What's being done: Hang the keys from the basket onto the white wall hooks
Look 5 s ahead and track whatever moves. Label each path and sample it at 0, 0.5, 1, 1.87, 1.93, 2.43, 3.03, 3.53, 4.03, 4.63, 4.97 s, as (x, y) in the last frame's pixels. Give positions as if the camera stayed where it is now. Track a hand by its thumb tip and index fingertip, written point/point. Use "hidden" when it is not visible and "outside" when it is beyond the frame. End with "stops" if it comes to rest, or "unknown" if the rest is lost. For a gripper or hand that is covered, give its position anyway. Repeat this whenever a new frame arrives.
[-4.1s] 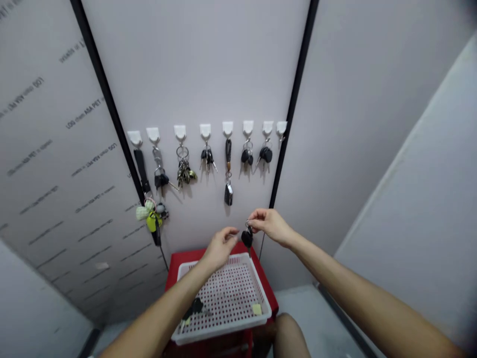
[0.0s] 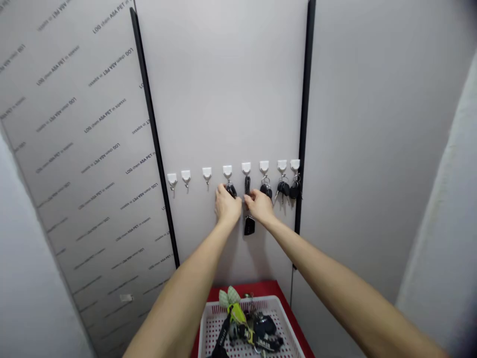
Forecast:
small bunch of black-headed keys: (230, 190) (223, 167) (224, 184) hidden hidden hidden hidden hidden hidden hidden hidden
black car key fob with leather strap: (248, 210) (265, 209) (267, 249) (270, 319) stops
black-headed keys on a ring: (266, 190) (266, 190) (266, 190) (266, 190) (266, 190) (266, 190) (265, 176) (265, 162) (255, 201) hidden hidden
bunch of wide black-headed keys: (283, 189) (283, 189) (283, 189) (283, 189) (283, 189) (284, 188) (278, 176) (269, 175) (260, 221) hidden hidden
round black keys on a small ring: (294, 191) (294, 191) (294, 191) (294, 191) (294, 191) hidden hidden hidden hidden (291, 190) (302, 173)
left hand: (238, 195)/(224, 184) (225, 175)/(225, 173) (225, 176)/(220, 177) (237, 305)/(241, 306) (239, 307)/(243, 308) (250, 239)/(248, 230) (268, 174)/(271, 176) (267, 164)/(271, 169) (257, 200)/(262, 204) (249, 315)/(255, 311) (236, 299)/(242, 295)

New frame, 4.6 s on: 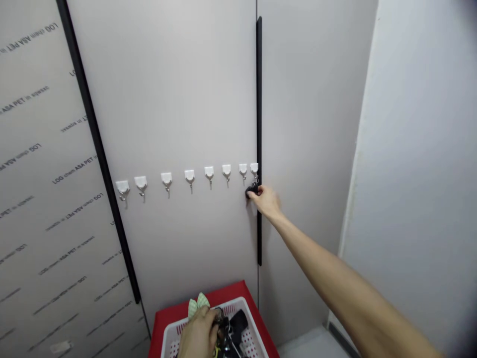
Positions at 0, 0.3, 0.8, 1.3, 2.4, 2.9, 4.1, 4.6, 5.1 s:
black lanyard keychain with neon yellow tag and bow: (200, 306) (200, 306) (200, 306) (200, 306) (200, 306) (200, 306) (200, 306) (200, 330) (197, 284)
round black keys on a small ring: (252, 191) (258, 175) (240, 188) (249, 166) hidden hidden hidden hidden hidden
left hand: (212, 326)/(220, 320) (199, 313)/(205, 306) (189, 313)/(194, 308) (189, 316)/(194, 309) (176, 322)/(182, 312) (174, 274)/(176, 274) (166, 232)/(170, 265) (196, 318)/(195, 302) (191, 313)/(198, 302)
right hand: (252, 190)/(256, 192) (264, 166)/(262, 171) (246, 186)/(244, 188) (255, 157)/(254, 160) (225, 277)/(221, 270) (235, 194)/(235, 180) (194, 229)/(196, 259) (197, 308)/(202, 309) (203, 258)/(205, 263)

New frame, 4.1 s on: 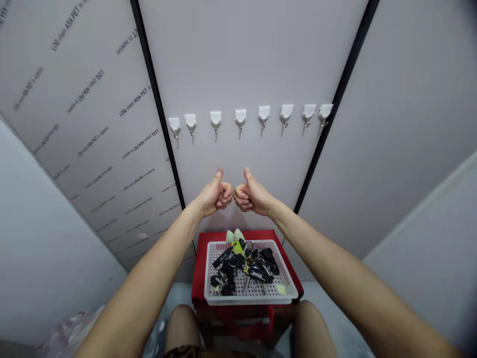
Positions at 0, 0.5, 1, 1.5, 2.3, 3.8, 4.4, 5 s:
black lanyard keychain with neon yellow tag and bow: (238, 250) (239, 251) (241, 219) (230, 212) (230, 229) (187, 187) stops
black car key fob with leather strap: (269, 256) (269, 256) (269, 256) (269, 256) (269, 256) (269, 256) (269, 256) (242, 245)
left hand: (220, 169)/(225, 197) (236, 243)/(235, 233) (237, 238)/(240, 233) (243, 231)/(240, 224) (228, 222)/(226, 212) (179, 156)/(182, 165) (213, 230)/(216, 222) (241, 255)/(245, 248)
right hand: (246, 171)/(247, 198) (238, 237)/(241, 239) (249, 201)/(250, 205) (243, 196)/(243, 200) (233, 201)/(230, 204) (168, 146)/(175, 151) (237, 235)/(243, 239) (240, 238)/(242, 241)

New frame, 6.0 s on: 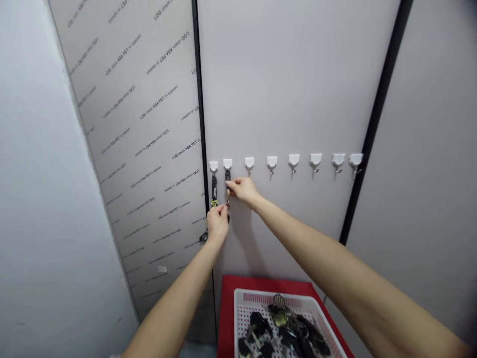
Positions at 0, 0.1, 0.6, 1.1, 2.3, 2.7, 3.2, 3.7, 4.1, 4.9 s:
bunch of brass keys on rings: (279, 314) (279, 314) (279, 314) (279, 311) (258, 220) (249, 192) (246, 195) stops
black-headed keys on a ring: hidden hidden hidden hidden hidden hidden (273, 332) (275, 332) (273, 311) (277, 280)
left hand: (226, 208)/(228, 206) (228, 210)/(230, 210) (244, 272)/(247, 265) (259, 328)/(262, 332) (257, 217)/(258, 213) (247, 183)/(248, 184) (254, 247)/(254, 236) (263, 335)/(265, 334) (263, 305)/(262, 314) (262, 273)/(270, 275)
right hand: (226, 184)/(227, 190) (226, 186)/(228, 193) (257, 277)/(253, 278) (283, 299)/(279, 296) (263, 202)/(264, 205) (254, 173)/(253, 176) (270, 239)/(266, 238) (284, 344)/(277, 335) (285, 321)/(276, 318) (281, 278)/(277, 277)

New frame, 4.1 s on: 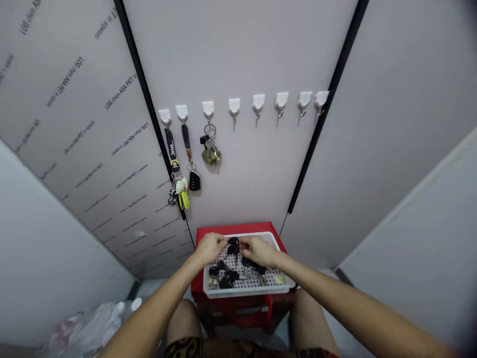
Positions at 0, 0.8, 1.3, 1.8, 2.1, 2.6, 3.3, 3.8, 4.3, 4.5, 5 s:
black keys on a metal clip: (252, 264) (252, 264) (252, 264) (252, 264) (252, 264) (252, 264) (246, 242) (236, 223) (241, 211) (249, 204) (253, 183)
black-headed keys on a ring: (233, 247) (235, 223) (238, 209) (238, 136) stops
left hand: (226, 244)/(226, 250) (223, 220)/(231, 220) (211, 209)/(220, 202) (238, 156)/(237, 137) (235, 152)/(235, 135) (240, 250)/(245, 242) (245, 236)/(246, 240) (234, 219)/(233, 219) (229, 210)/(230, 209) (245, 203)/(245, 196) (250, 186)/(247, 179)
right hand: (244, 251)/(237, 250) (238, 221)/(236, 221) (240, 204)/(243, 211) (240, 121)/(242, 127) (238, 120)/(238, 125) (257, 245)/(253, 244) (251, 241)/(246, 240) (253, 219)/(250, 212) (250, 209)/(249, 209) (252, 196)/(252, 198) (258, 164)/(259, 168)

